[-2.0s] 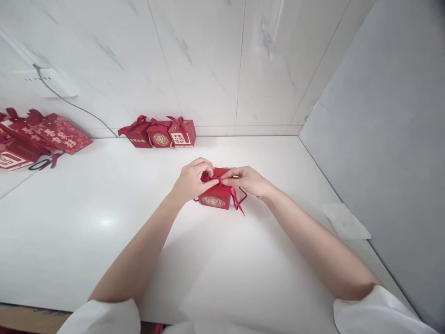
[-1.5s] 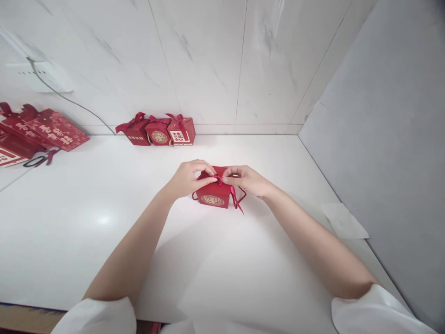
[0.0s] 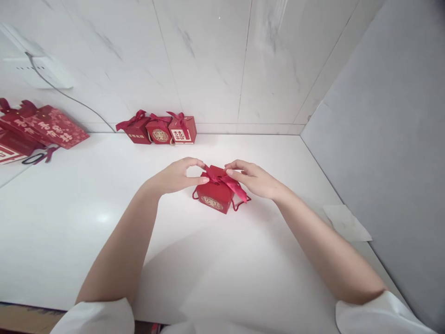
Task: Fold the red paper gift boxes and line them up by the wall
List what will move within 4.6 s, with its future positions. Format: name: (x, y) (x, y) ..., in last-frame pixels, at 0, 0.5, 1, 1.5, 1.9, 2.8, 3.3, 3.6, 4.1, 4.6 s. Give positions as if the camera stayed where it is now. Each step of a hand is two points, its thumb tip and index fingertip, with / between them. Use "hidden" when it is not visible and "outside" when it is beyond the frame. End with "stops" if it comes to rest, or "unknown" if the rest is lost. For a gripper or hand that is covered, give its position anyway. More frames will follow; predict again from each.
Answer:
red hexagonal gift box with ribbon bow: (216, 190) (217, 190) (221, 190) (223, 191) (223, 191) (224, 193) (227, 195) (228, 197) stops
left hand: (206, 180)/(208, 169) (207, 174)/(216, 175) (221, 183)/(224, 184) (218, 189)/(220, 193) (225, 181)/(220, 182) (225, 188)/(221, 187) (226, 189)/(223, 188) (226, 192)/(225, 192) (223, 191)/(224, 192) (222, 191)/(225, 191)
right hand: (229, 171)/(225, 174) (233, 170)/(232, 175) (230, 175)/(232, 185) (230, 176)/(233, 182) (227, 178)/(230, 184) (231, 173)/(231, 179) (228, 175)/(227, 187) (225, 177)/(223, 190) (231, 182)/(234, 192) (233, 187)/(234, 192)

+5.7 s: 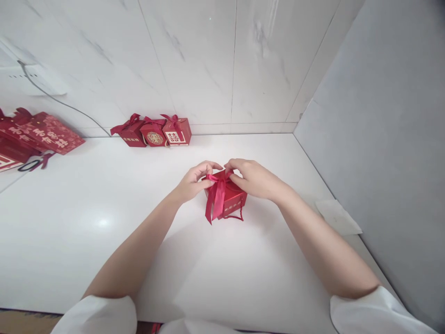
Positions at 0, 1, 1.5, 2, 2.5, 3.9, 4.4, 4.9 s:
red hexagonal gift box with ribbon bow: (225, 194) (216, 183) (218, 185) (217, 185) (218, 186) (218, 186) (215, 187) (207, 187)
left hand: (214, 182)/(208, 180) (201, 172)/(208, 166) (210, 174)/(212, 172) (205, 176)/(212, 169) (204, 176)/(211, 169) (215, 177)/(214, 178) (211, 179)/(215, 179) (199, 175)/(202, 180)
right hand: (233, 175)/(229, 179) (227, 168)/(223, 158) (229, 168)/(220, 165) (230, 166)/(217, 168) (230, 167)/(222, 177) (224, 165)/(222, 170) (227, 190)/(226, 193) (231, 191)/(225, 196)

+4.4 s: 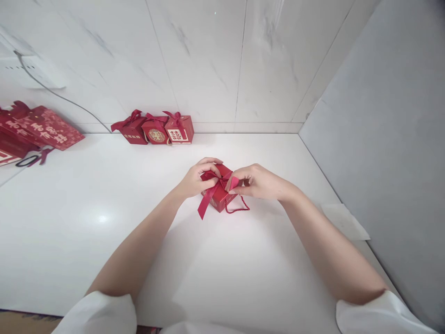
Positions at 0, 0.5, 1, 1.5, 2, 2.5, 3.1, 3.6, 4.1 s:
red hexagonal gift box with ribbon bow: (220, 188) (212, 189) (211, 190) (213, 191) (214, 192) (215, 192) (215, 194) (216, 197) (219, 201)
left hand: (215, 180)/(219, 179) (203, 176)/(206, 181) (205, 175)/(207, 177) (203, 179)/(212, 169) (213, 178)/(208, 180) (216, 180)/(213, 183) (219, 188)/(213, 187) (209, 185)/(186, 188) (209, 197)/(193, 197)
right hand: (233, 193)/(232, 196) (237, 194)/(231, 198) (233, 196)/(233, 198) (232, 207)/(231, 213) (232, 209)/(235, 216) (233, 170)/(233, 179) (219, 177)/(225, 181) (223, 182)/(232, 193) (229, 178)/(243, 188)

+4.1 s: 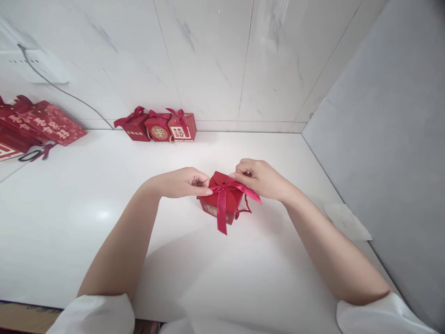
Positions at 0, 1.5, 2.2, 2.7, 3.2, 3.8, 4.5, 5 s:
red hexagonal gift box with ribbon bow: (222, 198) (224, 196) (223, 196) (223, 200) (221, 200) (224, 202) (224, 201) (226, 207)
left hand: (212, 194)/(196, 193) (212, 191)/(199, 192) (230, 189)/(222, 188) (228, 192)/(221, 191) (225, 192)/(220, 192) (226, 196)/(222, 199) (228, 196)/(223, 197) (225, 207)/(229, 199)
right hand: (232, 176)/(246, 186) (237, 183)/(257, 189) (246, 173)/(243, 177) (231, 188)/(236, 193) (231, 196)/(239, 203) (237, 192)/(239, 197) (233, 190)/(237, 195) (229, 184)/(226, 194)

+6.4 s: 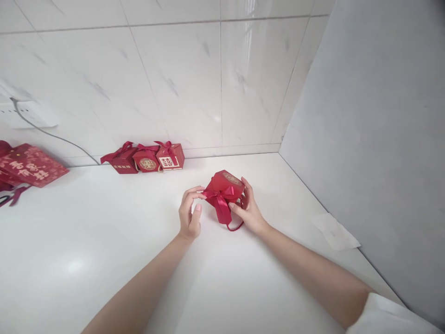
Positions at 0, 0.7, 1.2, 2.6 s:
red hexagonal gift box with ribbon bow: (224, 192) (218, 197) (220, 196) (213, 195)
left hand: (200, 203)/(208, 199) (207, 198)/(206, 189) (216, 206)/(207, 184) (221, 211)/(198, 180)
right hand: (230, 204)/(242, 178) (228, 209)/(236, 181) (234, 201)/(236, 183) (228, 207)/(228, 212)

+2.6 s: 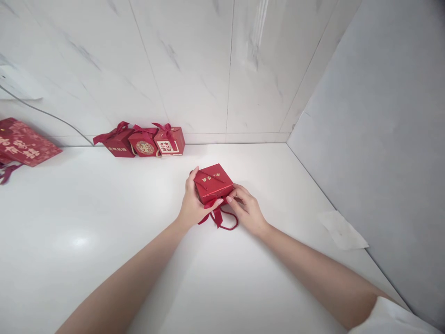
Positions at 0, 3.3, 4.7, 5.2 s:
red hexagonal gift box with ribbon bow: (213, 186) (214, 196) stops
left hand: (221, 202)/(197, 168) (183, 169)/(188, 167) (212, 185)/(212, 186) (211, 188)/(212, 187)
right hand: (229, 198)/(228, 203) (253, 199)/(234, 188) (225, 203)/(223, 186) (219, 202)/(225, 185)

